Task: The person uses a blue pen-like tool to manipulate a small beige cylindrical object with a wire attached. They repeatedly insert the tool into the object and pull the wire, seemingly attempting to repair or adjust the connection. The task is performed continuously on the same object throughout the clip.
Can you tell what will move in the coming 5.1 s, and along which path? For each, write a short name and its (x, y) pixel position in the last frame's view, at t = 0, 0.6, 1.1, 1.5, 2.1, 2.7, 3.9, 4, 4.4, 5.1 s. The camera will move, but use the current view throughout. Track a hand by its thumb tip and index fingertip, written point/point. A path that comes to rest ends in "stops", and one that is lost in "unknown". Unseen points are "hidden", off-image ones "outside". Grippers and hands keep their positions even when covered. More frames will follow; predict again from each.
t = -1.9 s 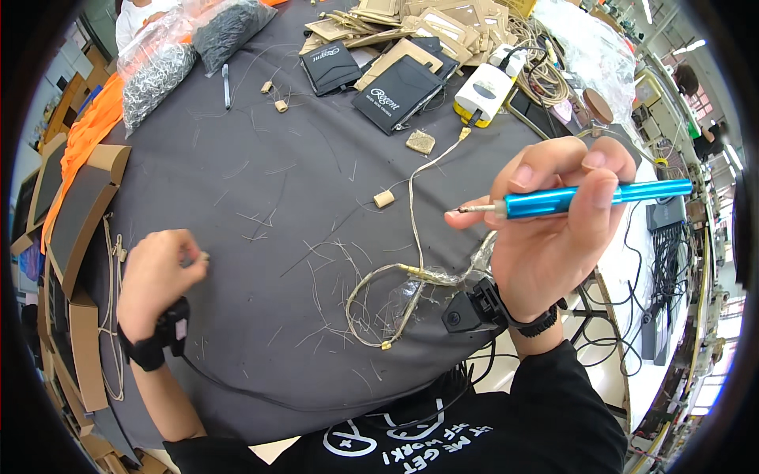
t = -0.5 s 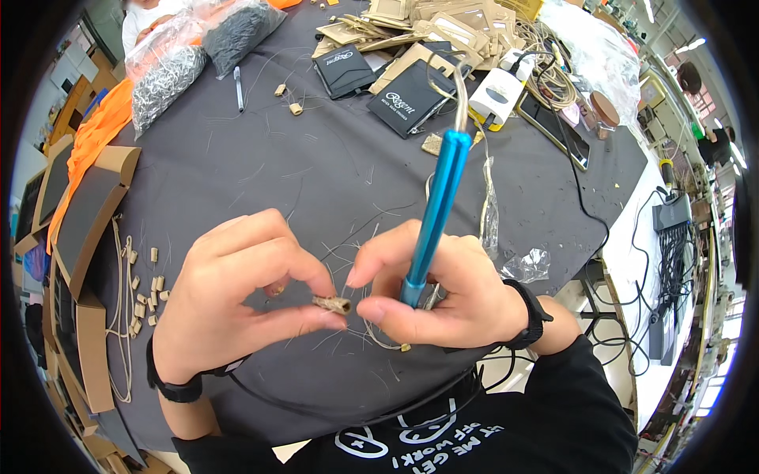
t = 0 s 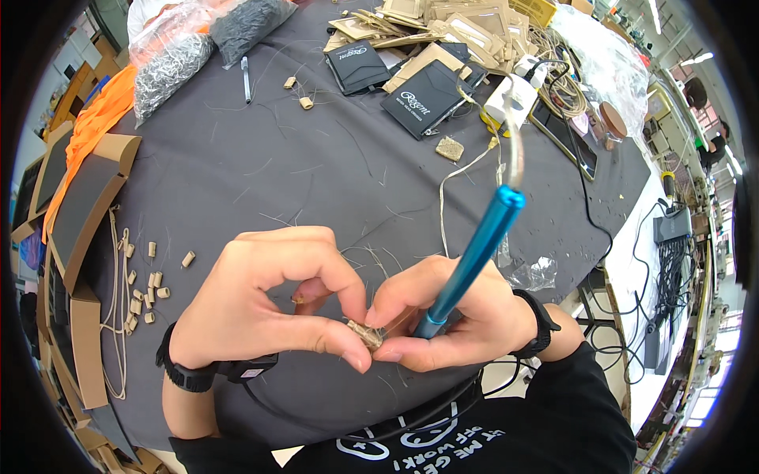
blue pen-like heating tool: (471, 264) (508, 298) (520, 274) (503, 262) (485, 258) (518, 249) (513, 236) (508, 234) (521, 231) (531, 242)
small beige stitched loop: (365, 335) (378, 340) (381, 320) (379, 307) (373, 305) (385, 300) (380, 307) (381, 312) (388, 303) (398, 314)
left hand: (367, 359)/(348, 313) (390, 374)/(375, 326) (361, 323)/(371, 307) (370, 319)/(366, 305) (349, 300)/(363, 296) (393, 320)/(384, 300) (381, 311)/(371, 290) (376, 316)/(375, 292) (390, 307)/(375, 289) (389, 315)/(396, 300)
right hand: (390, 355)/(382, 312) (396, 357)/(381, 318) (399, 339)/(382, 302) (396, 328)/(388, 292) (390, 320)/(391, 290) (406, 325)/(392, 271) (409, 312)/(402, 270) (407, 307)/(399, 274) (414, 297)/(418, 280) (428, 302)/(425, 288)

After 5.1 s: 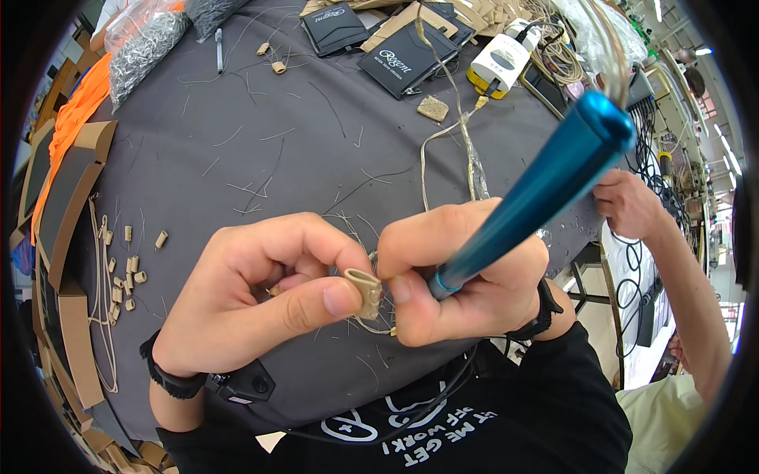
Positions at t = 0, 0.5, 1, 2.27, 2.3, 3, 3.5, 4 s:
blue pen-like heating tool: (524, 207) (581, 227) (560, 269) (549, 281) (549, 281) (500, 216) (449, 222) (475, 214)
small beige stitched loop: (364, 293) (345, 283) (360, 283) (362, 295) (363, 295) (348, 261) (348, 297) (354, 292)
left hand: (352, 295)/(363, 275) (336, 284)/(327, 272) (357, 285)/(328, 277) (366, 299)/(327, 290) (366, 299)/(327, 290) (343, 255)/(329, 248) (336, 292)/(317, 278) (325, 296)/(347, 265)
right hand: (402, 278)/(395, 261) (535, 239)/(523, 175) (615, 296)/(583, 234) (599, 315)/(567, 248) (598, 316)/(564, 248) (410, 274)/(397, 171) (369, 308)/(345, 259) (376, 308)/(353, 250)

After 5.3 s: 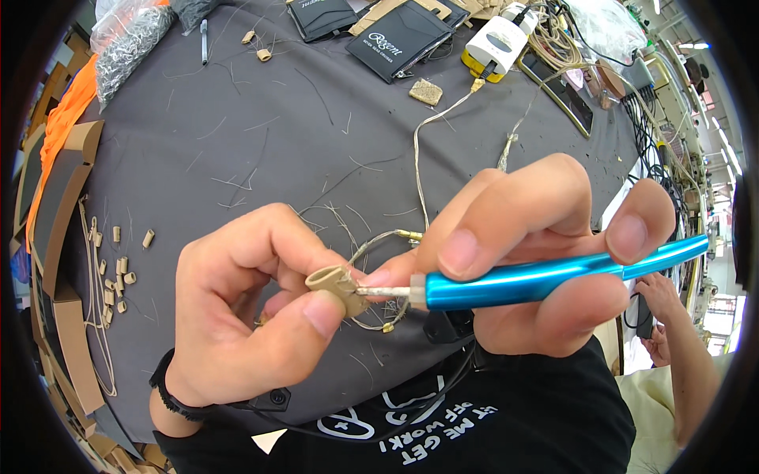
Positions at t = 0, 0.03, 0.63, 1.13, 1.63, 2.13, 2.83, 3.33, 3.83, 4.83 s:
blue pen-like heating tool: (555, 276) (553, 276) (546, 274) (544, 274) (542, 274) (561, 240) (561, 264) stops
left hand: (338, 302)/(319, 280) (340, 301)/(319, 280) (346, 304)/(319, 279) (349, 304)/(321, 281) (349, 305)/(321, 280) (344, 296)/(330, 270) (341, 296)/(332, 273) stops
right hand: (619, 306)/(617, 212) (617, 308)/(616, 213) (609, 308)/(600, 224) (602, 322)/(592, 229) (602, 318)/(591, 227) (642, 236)/(626, 182) (629, 283)/(602, 212) (621, 279)/(599, 205) (625, 284)/(614, 203) (653, 281)/(651, 205)

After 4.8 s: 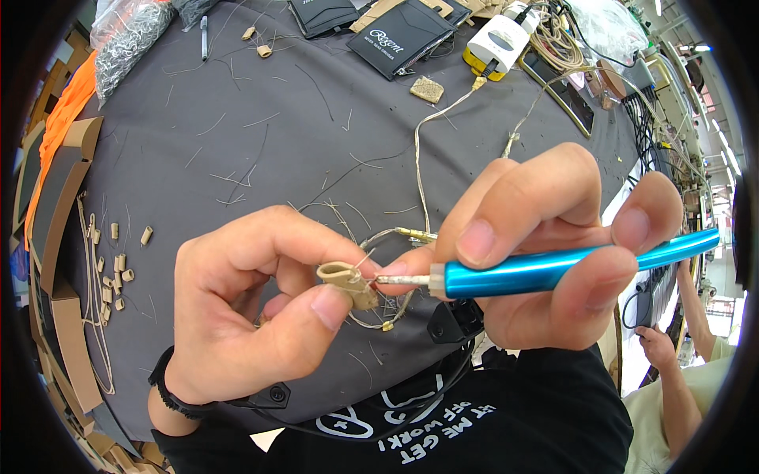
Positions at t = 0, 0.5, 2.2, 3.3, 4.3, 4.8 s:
blue pen-like heating tool: (566, 267) (565, 265) (470, 190) (490, 189) (563, 258) (560, 262)
small beige stitched loop: (349, 284) (348, 284) (353, 300) (349, 303) (341, 276) (341, 277)
left hand: (340, 300)/(337, 273) (339, 294)/(335, 272) (317, 303)/(358, 275) (332, 310)/(349, 275) (342, 279)/(325, 277) (340, 285)/(320, 275)
right hand: (659, 283)/(660, 207) (669, 294)/(657, 211) (373, 325)/(338, 247) (375, 322)/(337, 249) (635, 265)/(621, 179) (648, 272)/(629, 190)

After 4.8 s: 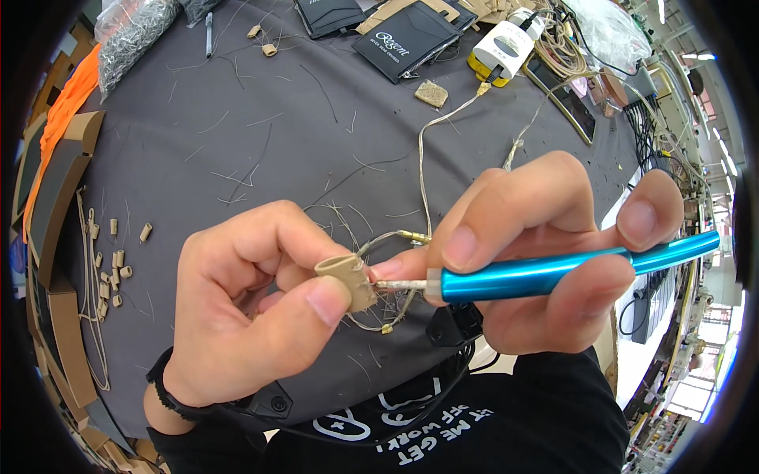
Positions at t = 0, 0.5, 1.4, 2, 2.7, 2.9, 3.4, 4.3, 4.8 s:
blue pen-like heating tool: (565, 270) (562, 270) (567, 266) (570, 264) (569, 264) (569, 264) (570, 267) (472, 191) (492, 199)
small beige stitched loop: (347, 281) (347, 281) (349, 280) (350, 280) (350, 282) (352, 281) (354, 281) (349, 301) (351, 297)
left hand: (348, 290)/(325, 279) (349, 288)/(330, 280) (347, 286)/(339, 276) (348, 290)/(338, 272) (359, 286)/(344, 273) (356, 286)/(343, 271) (361, 288)/(347, 270) (314, 297)/(366, 277) (342, 311)/(350, 266)
right hand: (649, 280)/(633, 201) (650, 277)/(635, 196) (658, 279)/(648, 191) (661, 271)/(655, 186) (655, 271)/(645, 190) (665, 279)/(656, 193) (661, 272)/(648, 198) (372, 324)/(340, 240) (370, 315)/(360, 257)

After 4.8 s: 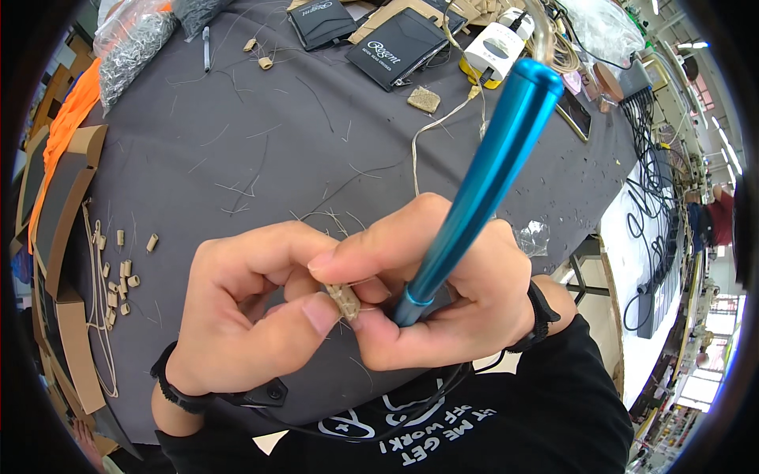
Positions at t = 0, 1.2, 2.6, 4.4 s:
blue pen-like heating tool: (472, 201) (499, 197) (552, 286) (552, 282)
small beige stitched loop: (342, 297) (351, 296) (342, 275) (344, 274)
left hand: (332, 310)/(343, 270) (333, 318)/(354, 269) (318, 247)/(332, 272) (319, 245)/(331, 272)
right hand: (362, 315)/(346, 260) (369, 325)/(345, 251) (599, 326)/(624, 219) (597, 283)/(611, 181)

